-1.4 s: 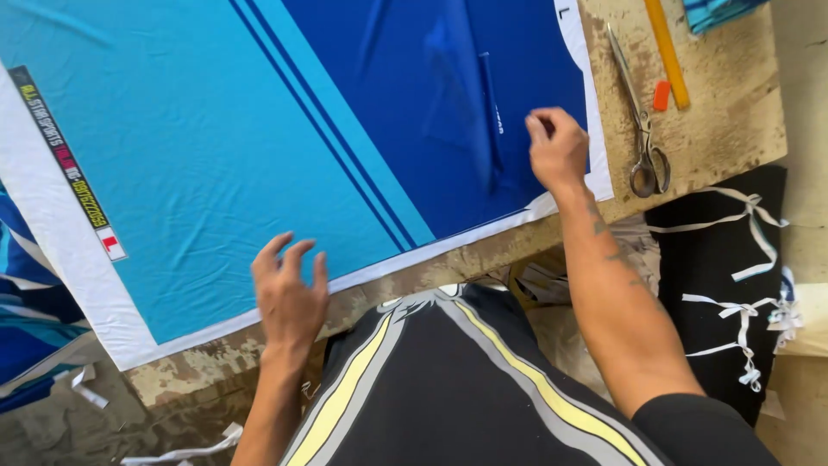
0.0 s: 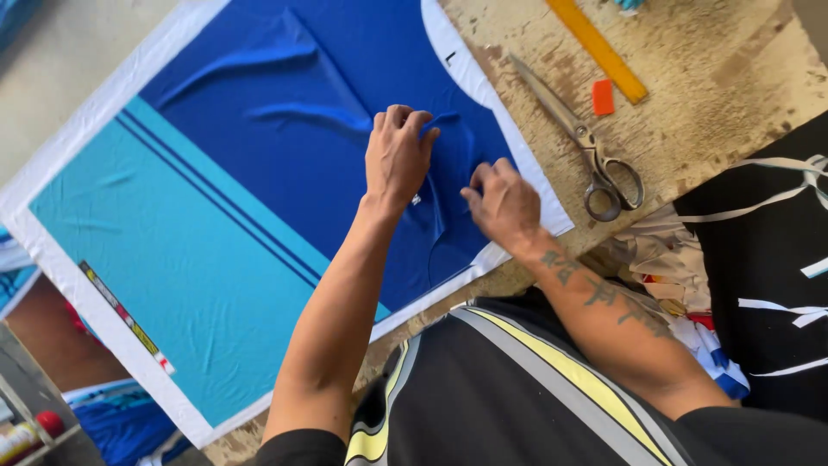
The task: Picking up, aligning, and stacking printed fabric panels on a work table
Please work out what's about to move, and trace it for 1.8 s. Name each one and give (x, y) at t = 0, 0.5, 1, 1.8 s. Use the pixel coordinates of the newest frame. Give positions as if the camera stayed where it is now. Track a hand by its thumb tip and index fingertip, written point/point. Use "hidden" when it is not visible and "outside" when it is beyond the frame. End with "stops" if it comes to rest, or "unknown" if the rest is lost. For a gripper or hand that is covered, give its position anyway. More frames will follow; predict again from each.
blue and turquoise cut jersey panel: (259, 201) (279, 174) (285, 173) (290, 169)
left hand: (435, 129)/(426, 118) (473, 126)/(475, 104) (484, 133)/(471, 127) (498, 118)/(499, 101)
right hand: (464, 194)/(478, 186) (500, 198)/(518, 182) (490, 199)/(518, 196) (507, 201)/(530, 186)

